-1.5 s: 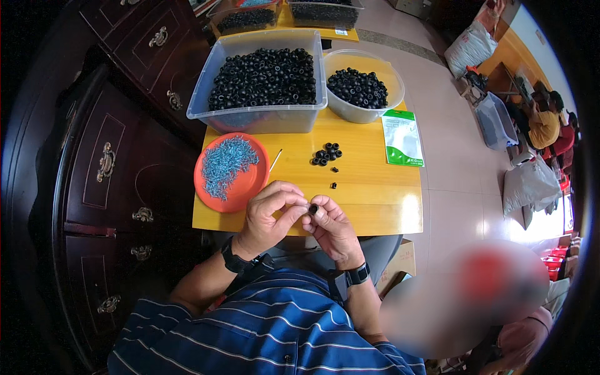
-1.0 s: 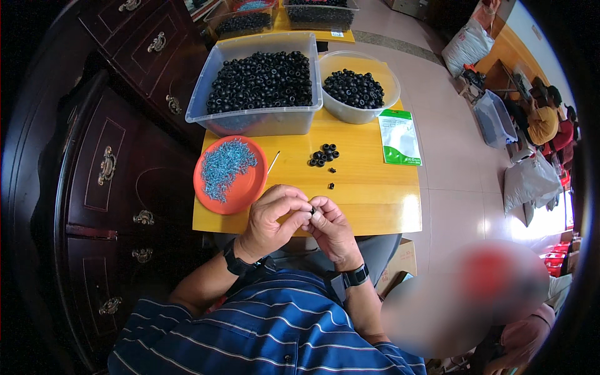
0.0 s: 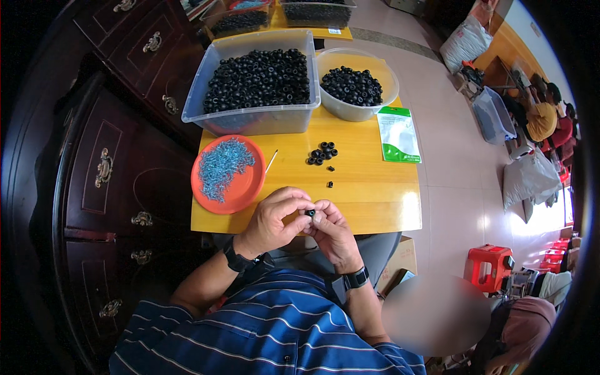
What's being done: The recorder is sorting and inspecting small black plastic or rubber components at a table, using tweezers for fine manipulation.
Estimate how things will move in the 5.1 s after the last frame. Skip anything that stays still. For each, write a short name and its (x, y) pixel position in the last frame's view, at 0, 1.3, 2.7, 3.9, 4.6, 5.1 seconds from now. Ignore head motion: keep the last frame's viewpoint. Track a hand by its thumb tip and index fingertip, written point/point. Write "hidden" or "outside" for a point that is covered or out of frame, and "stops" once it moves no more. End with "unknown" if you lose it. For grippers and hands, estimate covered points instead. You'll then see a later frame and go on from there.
black plastic ring: (310, 213) (349, 216) (337, 213) (318, 214) stops
small black plastic insert: (330, 184) (330, 184) (318, 198) (313, 213) stops
left hand: (307, 219)/(311, 206) outside (315, 201)/(318, 196) (310, 216)/(310, 210) (313, 220)/(312, 213) (308, 218)/(310, 211)
right hand: (320, 212)/(314, 209) (357, 216)/(351, 208) (344, 213)/(339, 208) (321, 220)/(317, 209) (328, 214)/(320, 210) (328, 217)/(321, 210)

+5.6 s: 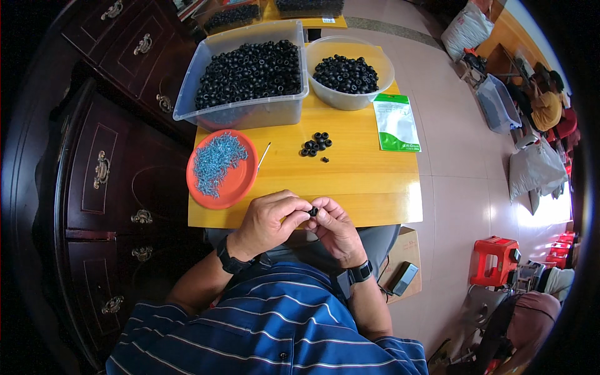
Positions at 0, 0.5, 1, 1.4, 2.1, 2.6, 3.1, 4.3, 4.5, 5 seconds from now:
black plastic ring: (313, 212) (312, 211) (313, 209) (310, 211) (308, 208) (306, 206) (306, 203) (306, 201) (306, 203) (303, 218)
small black plastic insert: (310, 212) (310, 211) (308, 209) (307, 211) hidden hidden (302, 203) (302, 203) (303, 204) hidden
left hand: (305, 213)/(306, 207) (302, 212)/(304, 206) (300, 212)/(302, 206) (302, 212)/(301, 208) (302, 213)/(301, 206) (299, 210)/(298, 205) (299, 208)/(297, 202) (298, 208)/(298, 201) (299, 209)/(297, 202) (302, 229)/(306, 212)

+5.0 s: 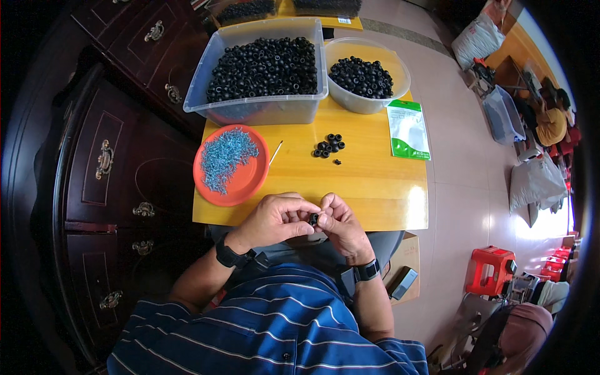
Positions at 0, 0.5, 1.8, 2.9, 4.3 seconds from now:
black plastic ring: (313, 219) (307, 228) (303, 233) (299, 231) (290, 222)
left hand: (311, 230)/(317, 214) (308, 237)/(312, 223) (307, 243)/(307, 228) (302, 238)/(305, 224) (292, 230)/(294, 216)
right hand: (322, 213)/(323, 209) (316, 223)/(320, 220) (310, 230)/(317, 222) (308, 229)/(313, 222) (295, 219)/(304, 217)

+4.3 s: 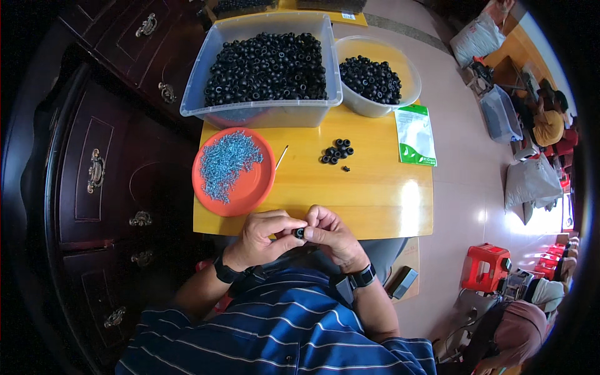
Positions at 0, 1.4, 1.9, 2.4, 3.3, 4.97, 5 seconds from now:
black plastic ring: (324, 159) (324, 159) (324, 159) (319, 159) (323, 168) (313, 214) (312, 214)
tiny blue metal spring: hidden hidden hidden hidden (241, 187) (307, 212) (307, 213)
left hand: (301, 241)/(303, 227) (259, 209)/(257, 201) (239, 195)/(239, 187) (239, 193)/(237, 189) (237, 188)/(238, 185) (300, 212)/(304, 209) (301, 212)/(305, 209)
right hand: (304, 230)/(313, 227) (363, 143)/(365, 136) (334, 175)/(335, 161) (317, 172)/(324, 160) (317, 171)/(326, 165) (315, 212)/(310, 204) (314, 212)/(309, 205)

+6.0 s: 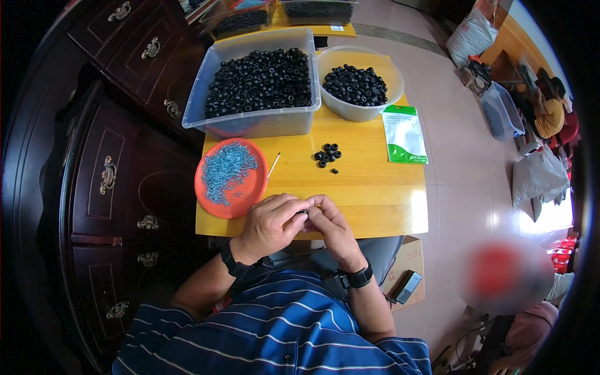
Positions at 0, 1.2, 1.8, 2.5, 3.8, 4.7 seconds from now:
black plastic ring: (305, 213) (342, 207) (333, 209) (319, 214) stops
small black plastic insert: (335, 171) (336, 172) (318, 198) (311, 214) stops
left hand: (302, 214)/(307, 202) (333, 176)/(335, 168) (318, 202)/(315, 196) (308, 215)/(313, 208) (308, 220)/(310, 213) (307, 220)/(309, 214)
right hand: (311, 209)/(306, 204) (351, 209)/(339, 199) (340, 212)/(335, 202) (322, 219)/(321, 208) stops

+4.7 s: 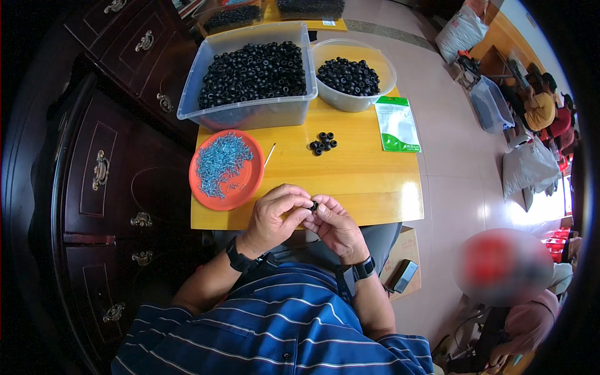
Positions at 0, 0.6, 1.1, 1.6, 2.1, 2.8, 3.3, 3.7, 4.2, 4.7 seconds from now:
black plastic ring: (313, 205) (311, 209) (309, 213) (307, 219) (308, 225) (308, 226) (309, 226) (308, 222) (310, 224) (305, 224)
left hand: (305, 209)/(307, 203) (306, 215)/(308, 205) (303, 220)/(304, 212) (304, 229)/(312, 208) (307, 237)/(312, 222) (307, 239)/(313, 222) (311, 235)/(313, 220) (310, 232)/(310, 218) (311, 236)/(316, 216) (310, 234)/(312, 218)
right hand: (322, 204)/(313, 198) (321, 207)/(315, 202) (318, 211)/(314, 206) (315, 213)/(314, 210) (314, 222)/(320, 220) (315, 222)/(321, 219) (316, 221)/(321, 220) (315, 216)/(319, 217) (316, 218)/(324, 219) (312, 219)/(319, 220)

